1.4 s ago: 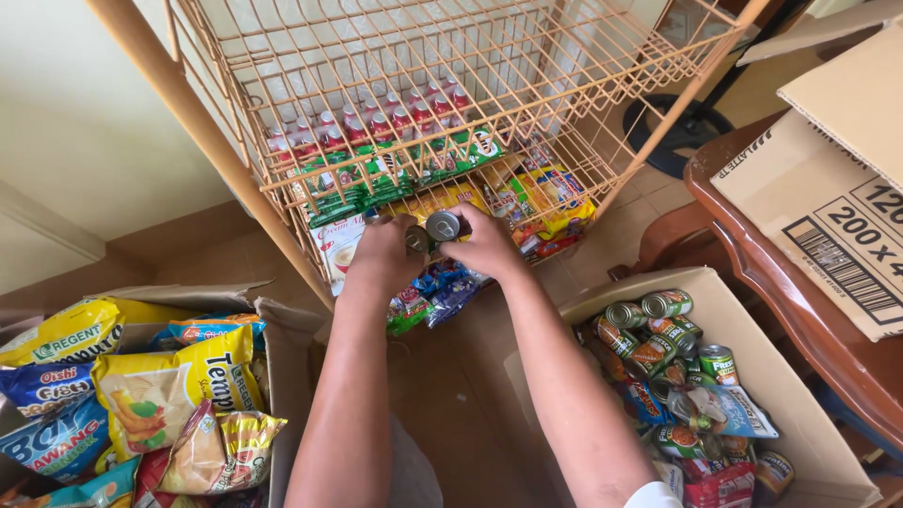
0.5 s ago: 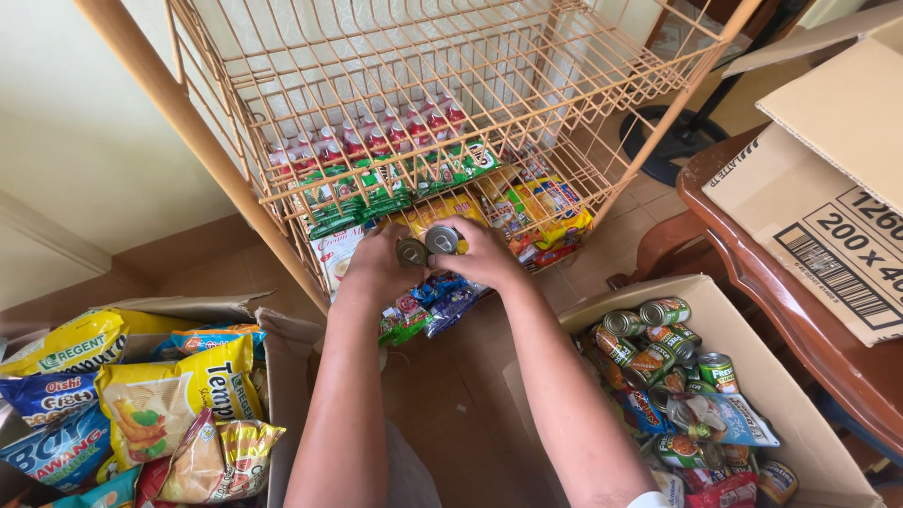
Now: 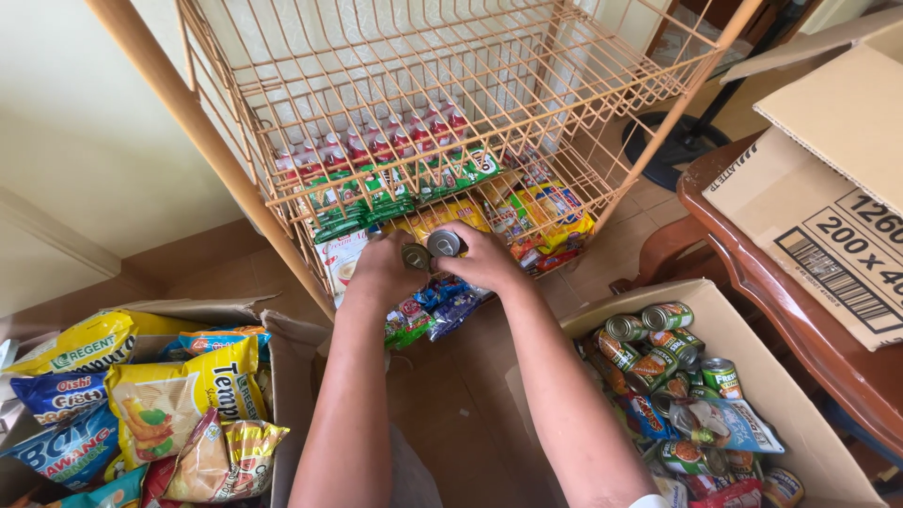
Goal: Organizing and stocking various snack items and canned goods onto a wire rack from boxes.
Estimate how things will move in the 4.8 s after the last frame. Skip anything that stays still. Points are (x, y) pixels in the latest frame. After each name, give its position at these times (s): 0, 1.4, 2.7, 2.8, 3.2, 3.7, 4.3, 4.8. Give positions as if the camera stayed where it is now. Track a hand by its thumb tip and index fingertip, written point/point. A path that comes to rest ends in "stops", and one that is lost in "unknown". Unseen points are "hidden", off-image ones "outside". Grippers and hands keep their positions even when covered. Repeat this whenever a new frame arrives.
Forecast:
green Fresca can: hidden hidden (670, 358) (672, 358) (679, 341) (607, 248) (472, 227) (473, 234)
left hand: (427, 279)/(410, 244) (639, 366)/(653, 344) (645, 368)/(646, 364) (644, 369)/(643, 354) (673, 366)/(667, 328) (590, 274)/(593, 232) (453, 259)/(434, 224) (455, 264)/(438, 232)
right hand: (436, 266)/(437, 233) (679, 337)/(686, 328) (660, 364)/(685, 363) (658, 366)/(685, 365) (674, 353)/(686, 330) (597, 268)/(614, 239) (471, 247)/(484, 217) (470, 255)/(479, 223)

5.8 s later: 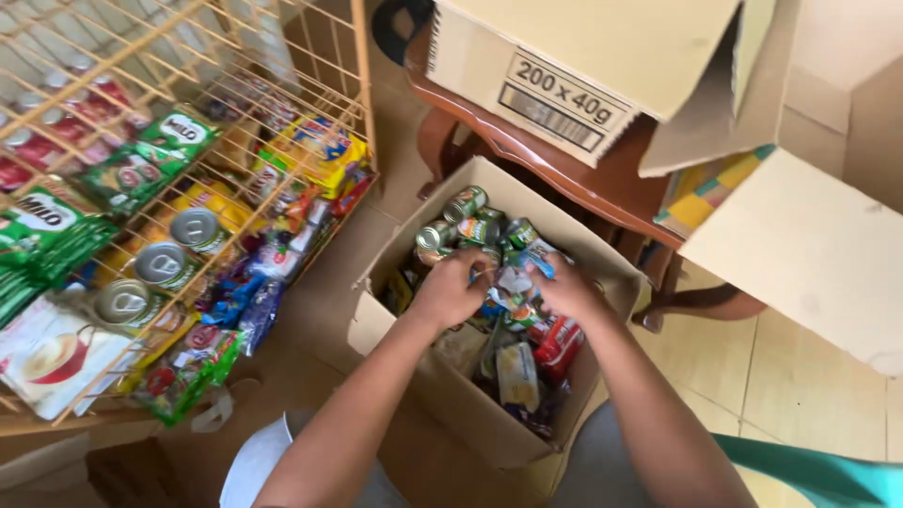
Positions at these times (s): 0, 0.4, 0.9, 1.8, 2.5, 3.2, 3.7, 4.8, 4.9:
blue Coco Mama pouch: (536, 264) (542, 270) (538, 276) (546, 274) (470, 230) (144, 224) (75, 261) (47, 278) (47, 278)
left hand: (488, 283)/(489, 268) (526, 284)/(516, 274) (530, 313)/(506, 274) (557, 332)/(551, 312) (482, 290)/(480, 259) (97, 277)/(14, 239) (25, 304)/(10, 303) (116, 253)/(44, 229) (211, 244)/(159, 215)
right hand: (526, 273)/(535, 266) (544, 292)/(570, 270) (548, 281)/(565, 256) (571, 234)/(554, 237) (492, 249)/(484, 238) (132, 238)/(117, 215) (61, 273)/(61, 240) (198, 256)/(190, 204) (292, 259)/(278, 216)

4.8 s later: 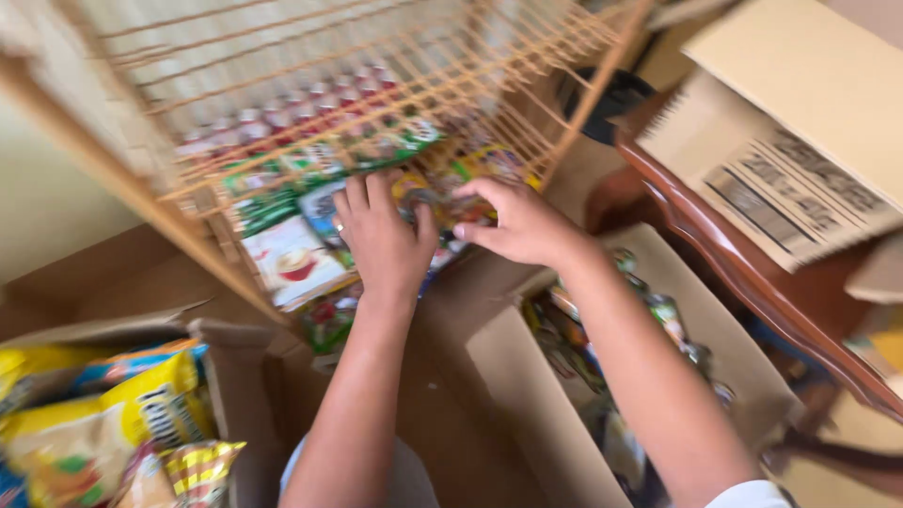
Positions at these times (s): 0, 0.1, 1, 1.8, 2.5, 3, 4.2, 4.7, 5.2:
SkyFlakes cracker pack: (627, 441) (627, 441) (625, 448) (663, 361) (699, 329) (649, 304) (502, 285) (436, 281) (400, 281)
left hand: (418, 204)/(394, 173) (479, 218)/(462, 187) (647, 443)/(630, 406) (678, 364)/(685, 299) (651, 352)/(641, 282) (641, 279)/(650, 293) (487, 268)/(495, 269) (417, 264)/(420, 281) (398, 275)/(378, 252)
right hand: (462, 224)/(465, 186) (526, 251)/(524, 215) (703, 404)/(698, 401) (704, 345)/(687, 330) (743, 352)/(711, 301) (661, 330)/(656, 296) (539, 271)/(525, 253) (443, 280)/(440, 277) (398, 300)/(403, 294)

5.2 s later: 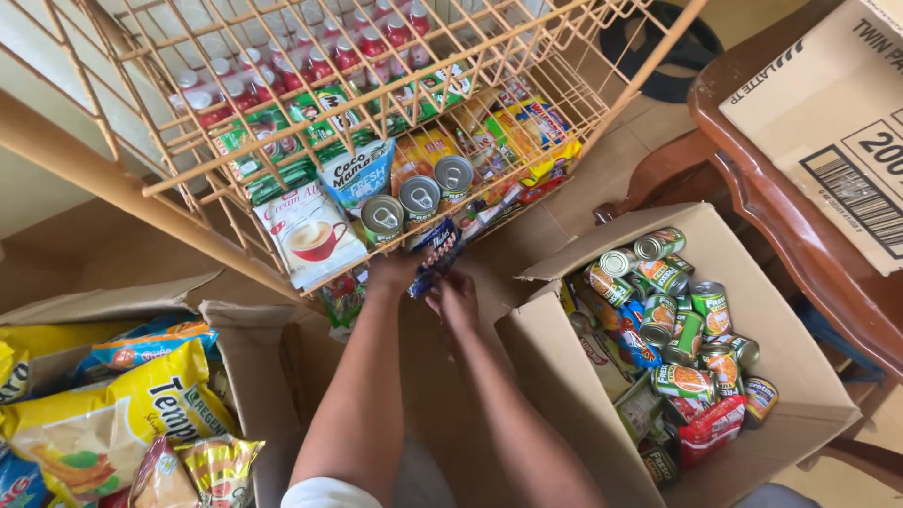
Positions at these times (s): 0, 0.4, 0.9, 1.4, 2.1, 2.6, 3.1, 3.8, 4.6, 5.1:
green Fresca can: (683, 382) (683, 382) (683, 382) (683, 382) (683, 382) (683, 382) (683, 382) (717, 377) (693, 379) (694, 380)
SkyFlakes cracker pack: (436, 254) (428, 236) (432, 246) (433, 254) stops
left hand: (436, 249)/(413, 220) (421, 247)/(390, 231) (420, 254)/(371, 238) (435, 295)/(433, 294) (680, 361)/(678, 347) (685, 402)/(676, 377) (676, 381)/(671, 372) (687, 406)/(648, 395) (661, 398)/(653, 385) (660, 393)/(650, 382)
right hand: (434, 276)/(438, 268) (419, 270)/(419, 252) (435, 297)/(434, 259) (443, 292)/(438, 277) (724, 366)/(720, 351) (730, 403)/(734, 382) (724, 406)/(741, 374) (751, 412)/(783, 395) (716, 414)/(725, 385) (729, 411)/(742, 378)

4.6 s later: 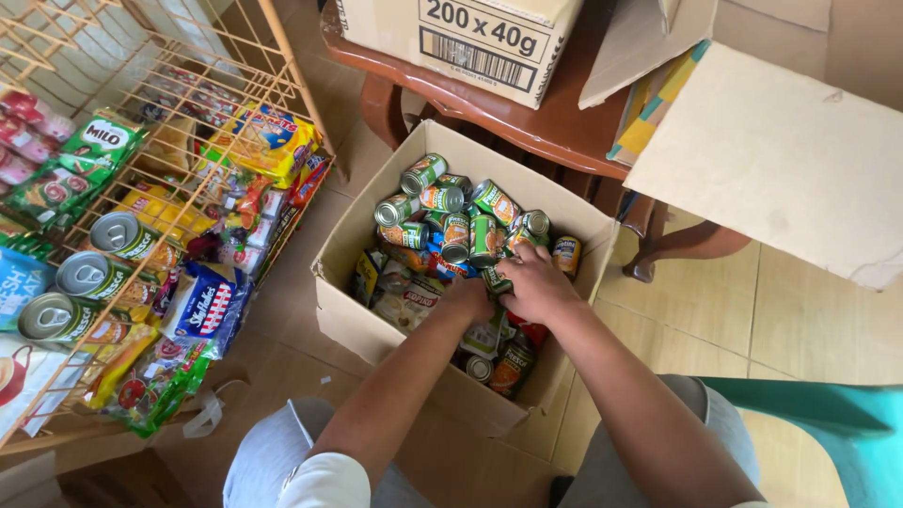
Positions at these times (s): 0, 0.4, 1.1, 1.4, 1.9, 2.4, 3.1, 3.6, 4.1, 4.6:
green Fresca can: (126, 236) (126, 236) (126, 236) (126, 236) (126, 236) hidden hidden (110, 238) (112, 237) (107, 246)
green Fresca can: (498, 278) (502, 277) (498, 260) (435, 224) (308, 228) (152, 165) (148, 201) (146, 202) (151, 199) (139, 202)
left hand: (489, 307)/(484, 299) (488, 303)/(481, 298) (484, 260)/(474, 262) (437, 246)/(397, 225) (296, 254)/(285, 238) (66, 235)/outside (96, 257)/(69, 224) (112, 256)/(51, 221) (110, 259)/(47, 221) (93, 287)/(18, 230)
right hand: (506, 301)/(502, 272) (518, 291)/(515, 257) (502, 284)/(506, 243) (436, 267)/(442, 230) (299, 273)/(295, 238) (129, 203)/(114, 157) (136, 234)/(115, 193) (139, 230)/(105, 195) (136, 224)/(120, 192) (130, 230)/(82, 180)

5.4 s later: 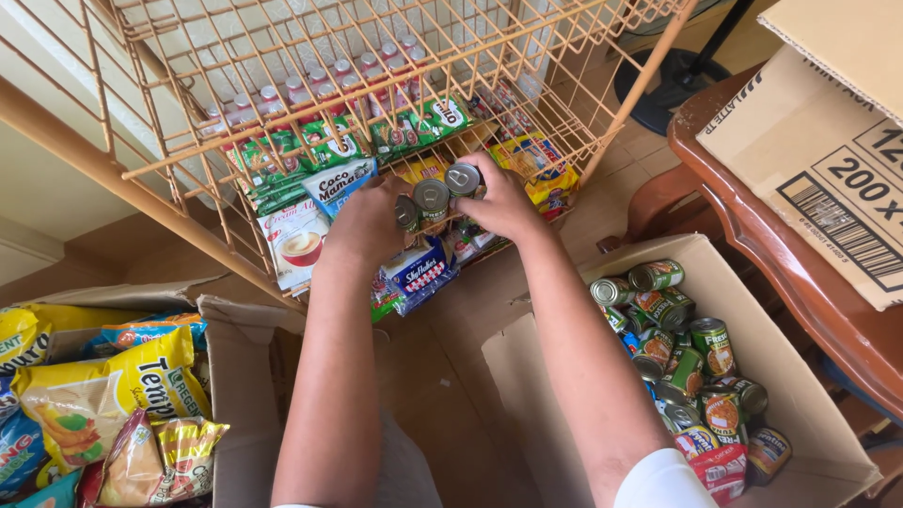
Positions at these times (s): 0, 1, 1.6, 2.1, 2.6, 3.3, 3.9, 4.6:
green and orange Fresca can: hidden hidden hidden hidden (609, 485) (659, 430) (708, 374) (804, 362)
left hand: (402, 237)/(407, 189) (402, 241)/(395, 195) (482, 209)/(467, 179) (657, 376)/(660, 352) (646, 475)/(650, 462) (693, 503)/(682, 479) (705, 339)/(695, 342) (765, 270)/(753, 256)
right hand: (457, 202)/(460, 162) (457, 205)/(460, 166) (492, 201)/(483, 151) (707, 363)/(697, 349) (705, 447)/(696, 432) (700, 403)/(693, 412) (746, 337)/(704, 335) (768, 376)/(789, 316)

